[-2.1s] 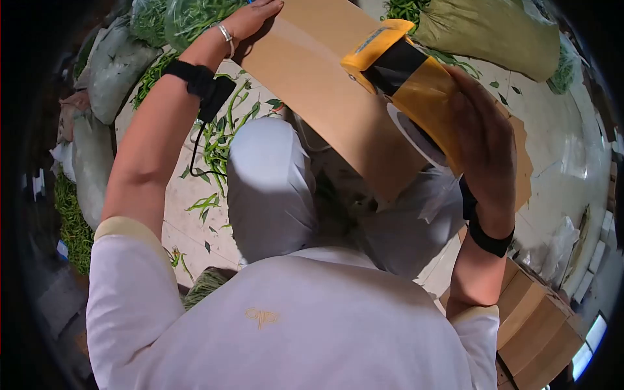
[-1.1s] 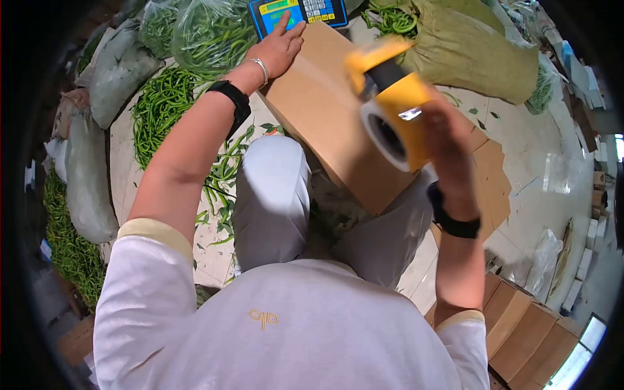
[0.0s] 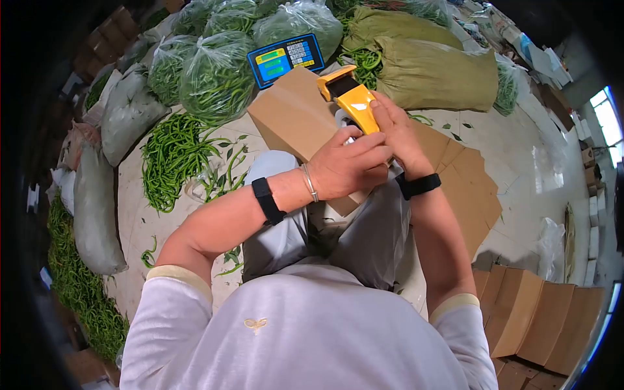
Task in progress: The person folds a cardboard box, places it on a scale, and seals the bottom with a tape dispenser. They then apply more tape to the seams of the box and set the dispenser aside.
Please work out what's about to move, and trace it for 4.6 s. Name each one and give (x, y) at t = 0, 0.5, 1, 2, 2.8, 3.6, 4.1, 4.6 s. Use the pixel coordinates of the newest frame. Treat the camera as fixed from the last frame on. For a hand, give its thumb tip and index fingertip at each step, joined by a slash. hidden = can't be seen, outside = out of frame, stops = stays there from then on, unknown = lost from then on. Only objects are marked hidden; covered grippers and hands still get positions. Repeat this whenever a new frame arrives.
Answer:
brown cardboard box: (312, 125) (312, 125) (312, 125) (312, 125) (312, 125) (312, 125) (318, 133) (323, 136)
yellow tape dispenser: (353, 102) (351, 109) (350, 106) (316, 101) (301, 93) (303, 94) (304, 87) (357, 126)
left hand: (373, 174)/(383, 170) (294, 34)/(292, 35) (223, 27)/(222, 31) (237, 60)/(235, 64) (262, 98)/(257, 105) (273, 131)/(266, 128) (301, 67)/(280, 68) (303, 71)/(284, 75)
right hand: (376, 103)/(371, 95) (371, 103)/(368, 92) (346, 129)/(371, 87) (321, 113)/(317, 79) (304, 99)/(299, 73) (305, 101)/(300, 72) (306, 97)/(307, 81) (371, 141)/(365, 106)

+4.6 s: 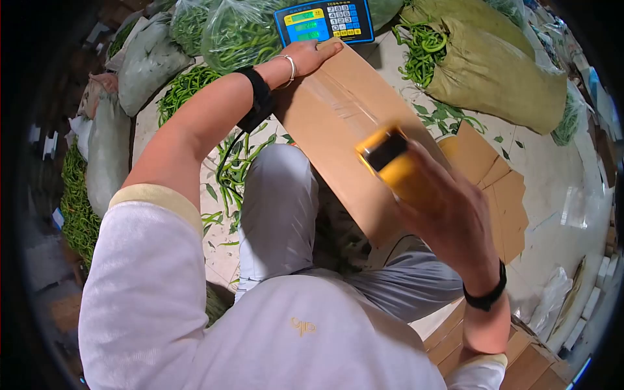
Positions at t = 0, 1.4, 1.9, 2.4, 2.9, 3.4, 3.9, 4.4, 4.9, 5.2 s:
yellow tape dispenser: (398, 171) (417, 241) (391, 222) (390, 217) (380, 217) (362, 218) (413, 225) stops
left hand: (341, 47)/(317, 45) (347, 61)/(344, 38) (411, 200)/(428, 161) (411, 200)/(431, 159) (411, 200)/(429, 158) (414, 199)/(431, 158) (414, 186)/(429, 156) (411, 188)/(428, 159) unknown
right hand: (409, 207)/(418, 149) (422, 278)/(443, 244) (399, 262)/(421, 232) (400, 255)/(420, 227) (389, 242)/(400, 217) (374, 222)/(378, 221) (398, 211)/(399, 209) (392, 205)/(387, 206) (382, 204)/(378, 203) (412, 206)/(411, 198)

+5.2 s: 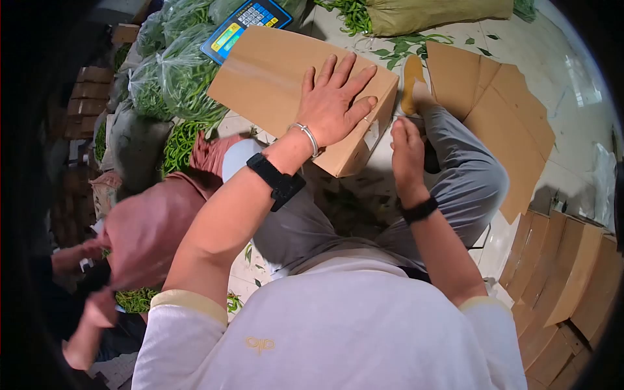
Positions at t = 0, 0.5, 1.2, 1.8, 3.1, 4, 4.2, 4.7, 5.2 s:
brown cardboard box: (304, 97) (294, 90) (297, 89) (294, 87) (332, 66) (234, 174) (263, 175) (272, 157) (246, 148)
left hand: (374, 101)/(373, 68) (359, 89)/(358, 57) (247, 62)/(218, 46) (250, 84)/(266, 87) (126, 116)/(147, 107) (332, 235)/(356, 219) (201, 286)/(217, 255) (240, 144)/(217, 129) (249, 160)/(222, 164)
right hand: (393, 128)/(392, 123) (363, 130)/(383, 119) (342, 129)/(386, 94) (371, 141)/(370, 111) (496, 155)/(486, 139) (324, 158)/(328, 121) (348, 174)/(335, 137) (328, 151)/(331, 142) (301, 126)/(301, 86)

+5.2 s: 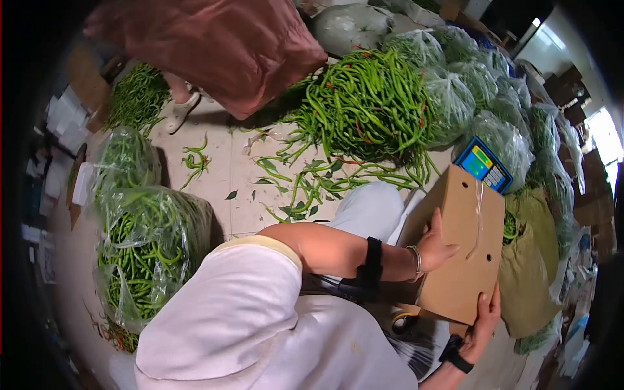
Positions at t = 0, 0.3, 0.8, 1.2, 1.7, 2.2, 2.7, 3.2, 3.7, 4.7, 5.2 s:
brown cardboard box: (456, 244) (453, 251) (446, 247) (445, 240) (429, 220) (426, 226) (433, 226) (463, 246) (455, 240) stops
yellow tape dispenser: (402, 320) (402, 320) (402, 320) (402, 320) (402, 320) (401, 328) (436, 358) outside (461, 347) (493, 245) (492, 246)
left hand: (455, 253)/(432, 212) (447, 253)/(438, 216) (474, 255)/(488, 225) (493, 258)/(491, 241) (474, 246)/(489, 228) (486, 269)/(494, 261) (480, 269)/(493, 250) (472, 335)/(488, 323) (501, 325)/(494, 327) (476, 142)/(472, 145) (456, 180)/(453, 183)
right hand: (485, 293)/(492, 279) (491, 286)/(492, 283) (487, 286)/(490, 284) (498, 291)/(492, 291) (405, 365)/(403, 365) (411, 310)/(419, 326) (436, 371)/(441, 366) outside (439, 365)/(478, 355) (493, 262)/(510, 234) (492, 261)/(509, 234)

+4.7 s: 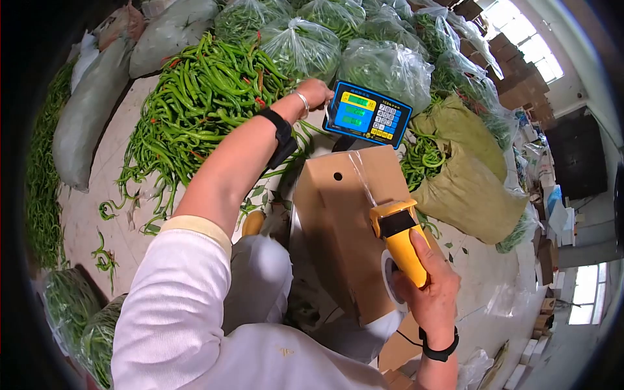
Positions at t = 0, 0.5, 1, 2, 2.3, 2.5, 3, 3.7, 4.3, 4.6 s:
brown cardboard box: (356, 229) (356, 229) (353, 226) (351, 240) (346, 237) (345, 237) (344, 233) (343, 235) (341, 231) (360, 236)
yellow tape dispenser: (401, 246) (401, 243) (397, 251) (404, 266) (405, 270) (406, 273) (423, 265) (401, 238) (423, 270) (472, 317)
left hand: (336, 93)/(331, 100) (333, 147)/(330, 153) (322, 163)/(319, 166) (378, 158)/(351, 151) (377, 157)/(350, 154) (377, 157)/(352, 153) (379, 159)/(353, 152) (377, 163)/(353, 151) (377, 160)/(354, 151) (377, 158)/(369, 129)
right hand: (404, 278)/(420, 236) (404, 273)/(419, 229) (400, 284)/(416, 242) (412, 283)/(412, 255) (410, 285)/(412, 256) (411, 289)/(412, 261) (407, 253)/(404, 240) (369, 238)/(385, 237) (391, 269)/(408, 258) (465, 318)/(477, 310)

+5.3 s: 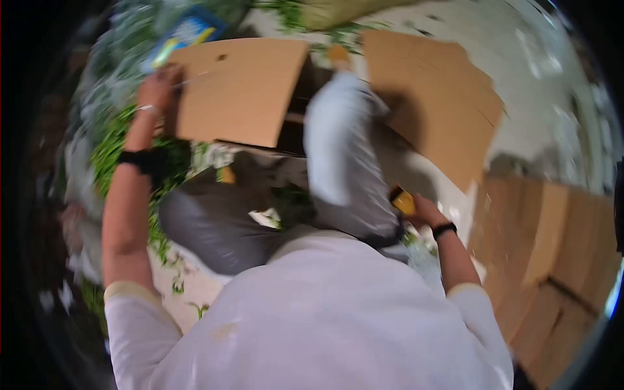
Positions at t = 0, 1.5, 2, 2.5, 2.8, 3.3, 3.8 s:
brown cardboard box: (239, 96) (204, 103) (200, 103) (194, 115) (199, 153) (204, 132) (193, 152)
left hand: (177, 71)/(173, 69) (194, 90)/(166, 82) (222, 109)/(209, 76) (236, 130)/(230, 89) (85, 211)/(89, 190) (169, 240)/(172, 233) (241, 253)/(240, 247)
right hand: (404, 219)/(413, 200) (254, 102)/(284, 72) (254, 101)/(287, 70) (246, 106)/(276, 63) (230, 104)/(230, 18) (286, 173)/(252, 182) (267, 184)/(248, 184)

